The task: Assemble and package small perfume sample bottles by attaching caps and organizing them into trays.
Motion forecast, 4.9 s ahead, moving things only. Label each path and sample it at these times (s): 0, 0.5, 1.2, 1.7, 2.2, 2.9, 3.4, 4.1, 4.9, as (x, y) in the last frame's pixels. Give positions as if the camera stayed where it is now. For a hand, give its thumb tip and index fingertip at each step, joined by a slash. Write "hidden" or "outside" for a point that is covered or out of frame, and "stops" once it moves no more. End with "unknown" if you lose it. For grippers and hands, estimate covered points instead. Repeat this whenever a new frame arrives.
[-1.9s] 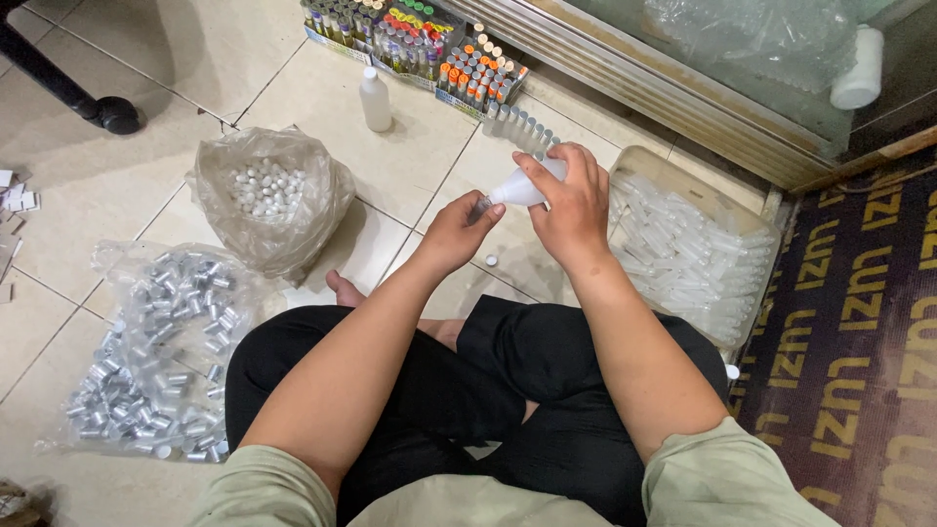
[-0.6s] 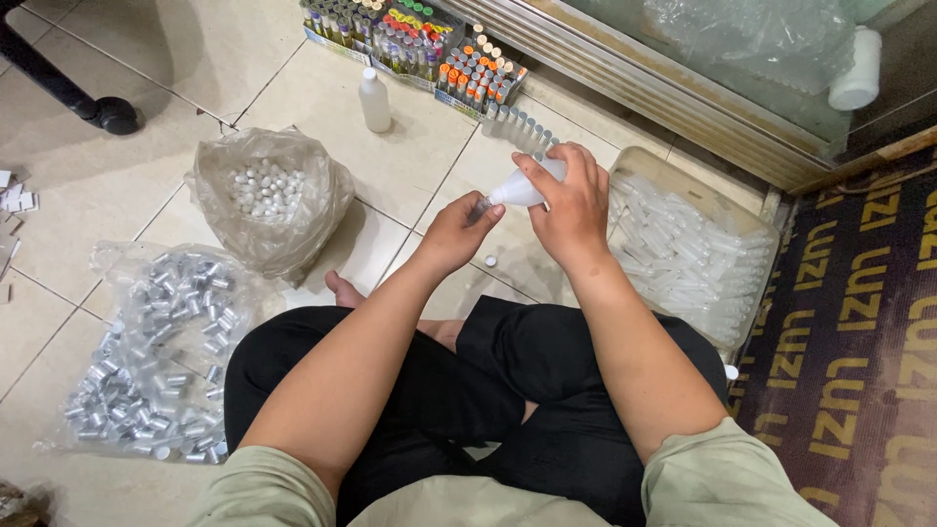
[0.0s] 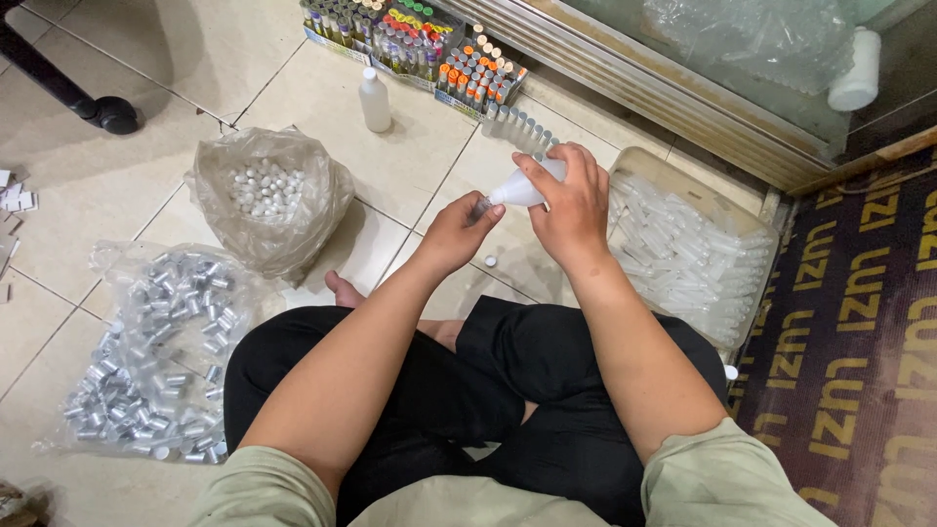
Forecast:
white plastic squeeze bottle: (527, 184) (527, 184) (526, 186) (526, 193) (540, 219) (548, 230) (598, 244) stops
small clear perfume vial: (477, 209) (477, 209) (477, 209) (475, 202) (469, 200) (472, 203) (483, 209) (510, 214) (524, 204)
left hand: (501, 209)/(490, 224) (501, 208)/(490, 224) (500, 207)/(492, 222) (495, 199)/(492, 212) (487, 198)/(486, 210) (488, 202)/(488, 212) (500, 216)/(503, 218) (476, 240)/(477, 224) (283, 213)/(282, 212)
right hand: (538, 197)/(518, 161) (537, 195)/(518, 161) (535, 198)/(518, 160) (507, 217)/(522, 168) (531, 233)/(539, 201) (535, 251)/(538, 208) (560, 193)/(554, 177) (510, 221)/(508, 198) (520, 214)/(522, 194)

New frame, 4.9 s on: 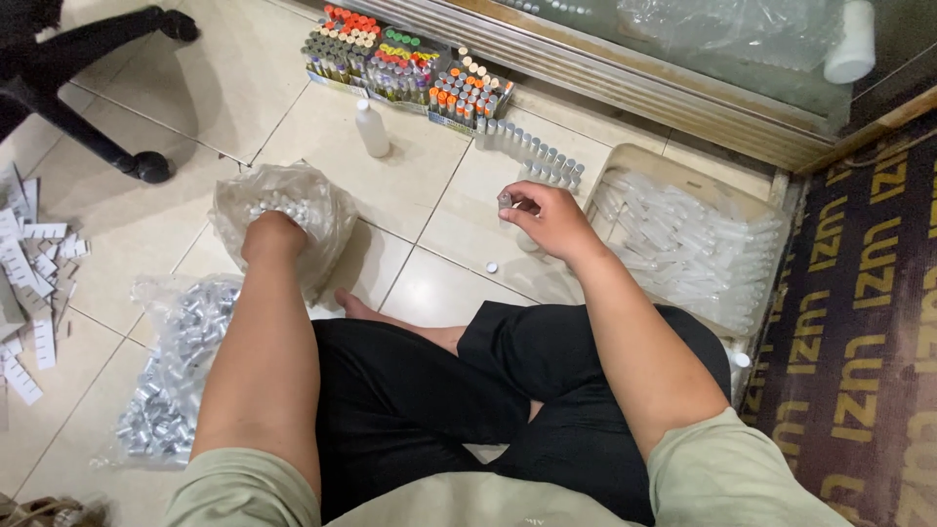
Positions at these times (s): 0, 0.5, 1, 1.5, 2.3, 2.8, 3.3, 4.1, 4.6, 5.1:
small clear perfume vial: (505, 205) (509, 207) (498, 206) (461, 236) (461, 248) (458, 247) (464, 251) hidden hidden hidden
small white roller plug: hidden hidden (385, 190) (419, 205) (474, 229) (478, 220) (465, 235) hidden hidden hidden
left hand: (292, 235)/(292, 235) (292, 229)/(287, 228) (386, 195)/(391, 193) (457, 224)/(468, 219) (466, 230)/(475, 233) (461, 219)/(478, 234) (470, 230)/(477, 243) (473, 233)/(473, 252) (471, 245)/(473, 259) (461, 246)/(469, 256)
right hand: (502, 215)/(503, 196) (508, 214)/(506, 196) (497, 216)/(496, 194) (461, 242)/(458, 223) (476, 231)/(466, 221) (479, 222)/(477, 216) (468, 238)/(464, 232) (471, 249)/(476, 249) (464, 252)/(474, 256) (455, 254)/(463, 255)

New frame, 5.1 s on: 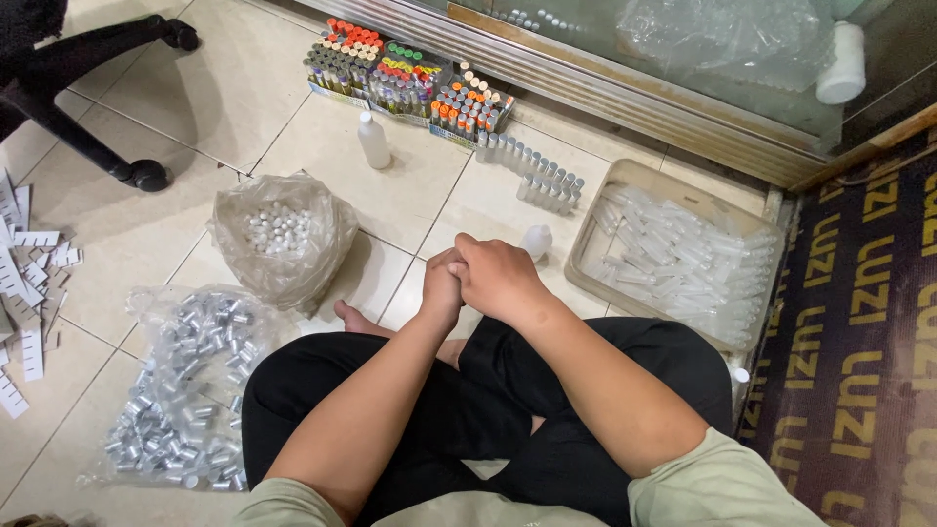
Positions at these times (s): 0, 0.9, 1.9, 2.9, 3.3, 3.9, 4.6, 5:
left hand: (462, 259)/(470, 269) (452, 261)/(464, 271) (479, 245)/(486, 266) (474, 255)/(482, 282) (473, 256)/(482, 282) (477, 261)/(485, 288) (473, 245)/(481, 272) (477, 238)/(489, 261)
right hand: (458, 268)/(466, 269) (451, 271)/(456, 276) (487, 269)/(494, 279) (487, 279)/(500, 301) (490, 278)/(494, 291) (492, 288)/(495, 296) (497, 270)/(497, 278) (500, 261)/(503, 257)

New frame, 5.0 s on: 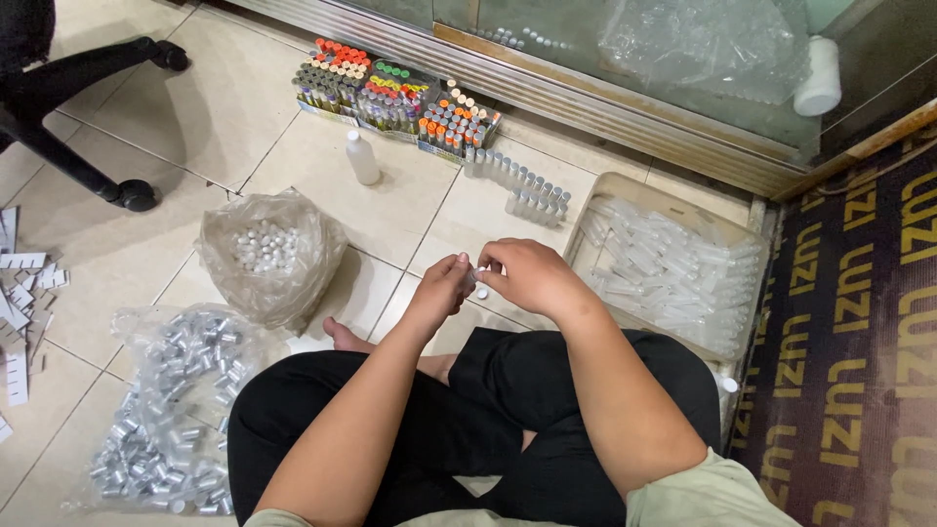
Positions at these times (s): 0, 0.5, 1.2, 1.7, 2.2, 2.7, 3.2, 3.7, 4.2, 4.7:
small clear perfume vial: (468, 280) (473, 277) (475, 273) (464, 271) (497, 242) (556, 219) (549, 220) (537, 226) (482, 266) (466, 285)
small white roller plug: (479, 271) (482, 267) (486, 263) (476, 254) (510, 224) (560, 188) (547, 190) (531, 199) (467, 247) (448, 265)
left hand: (463, 253)/(475, 276) (472, 262)/(481, 271) (471, 262)/(481, 272) (462, 250)/(475, 263) (429, 253)/(434, 261) (305, 279)/(304, 280) (230, 405)/(228, 412) (221, 423)/(219, 426) (241, 413)/(225, 399) (248, 417)/(248, 423)
right hand: (485, 276)/(488, 272) (495, 264)/(495, 265) (488, 271)/(491, 263) (474, 268)/(469, 255) (503, 241)/(504, 228) (556, 194)/(550, 196) (548, 195)/(541, 204) (532, 203)/(525, 214) (467, 250)/(468, 262) (447, 269)/(449, 282)

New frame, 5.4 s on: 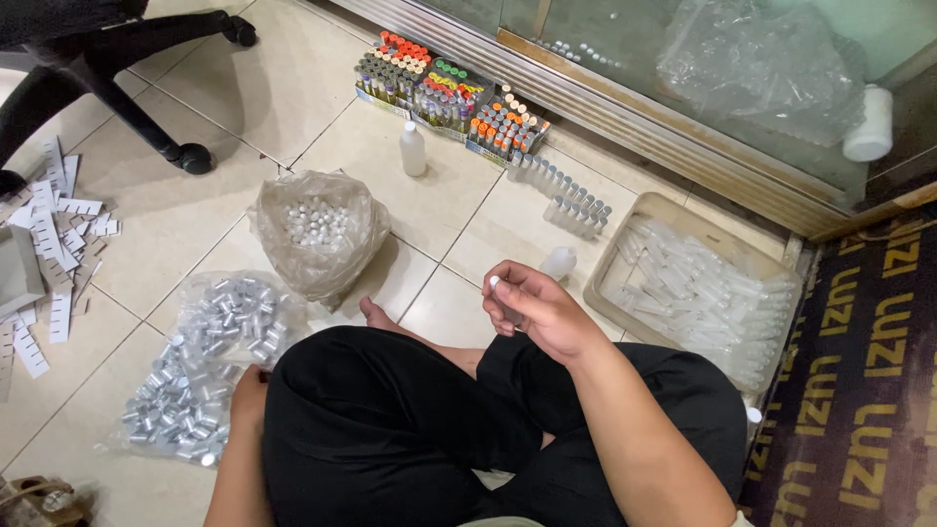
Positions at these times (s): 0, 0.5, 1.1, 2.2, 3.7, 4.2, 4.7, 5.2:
small clear perfume vial: (508, 303) (517, 295) (509, 298) (571, 276) (489, 287) (488, 287) (503, 283) (509, 283)
small white roller plug: (495, 281) (505, 272) (498, 276) (568, 264) (492, 276) (492, 274) (511, 275) hidden
silver metal cap: hidden hidden hidden (347, 254) (583, 240) (581, 243) (528, 279) (537, 277)
left hand: (282, 373)/(273, 377) (277, 380)/(275, 380) (275, 380)/(270, 378) (341, 252)/(342, 248) (489, 250)/(510, 282) (486, 247)/(505, 276) (502, 254)/(513, 276) (527, 284)/(528, 278)
right hand: (496, 281)/(486, 291) (507, 273)/(497, 282) (501, 278)/(490, 286) (561, 276)/(552, 264) (582, 252)/(582, 237) (587, 248)/(590, 236) (529, 283)/(524, 271) (540, 281)/(540, 274)

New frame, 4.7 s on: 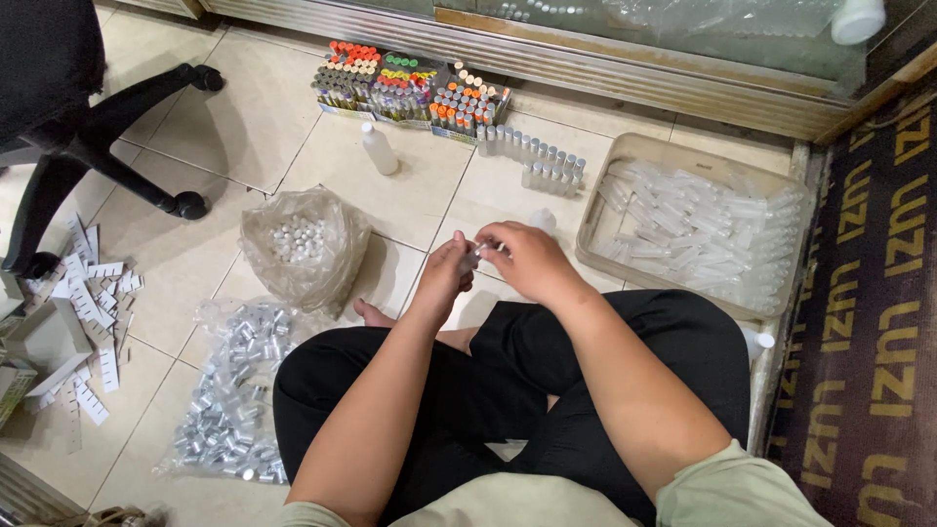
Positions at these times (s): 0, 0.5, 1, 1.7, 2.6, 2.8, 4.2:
small clear perfume vial: (468, 259) (472, 258) (473, 262) (470, 256) (468, 260) (466, 258) (498, 323)
silver metal cap: (483, 250) (494, 247) (496, 259) (490, 251) (488, 253) (486, 251) (517, 326)
left hand: (460, 232)/(477, 250) (487, 255)/(491, 250) (495, 266)/(492, 247) (489, 255)/(487, 243) (489, 254)/(487, 244) (488, 253)/(486, 244) (507, 317)/(510, 317)
right hand: (484, 254)/(478, 243) (497, 250)/(497, 243) (490, 241)/(507, 271) (495, 245)/(499, 244) (488, 251)/(496, 253) (488, 247)/(498, 250) (516, 327)/(512, 315)

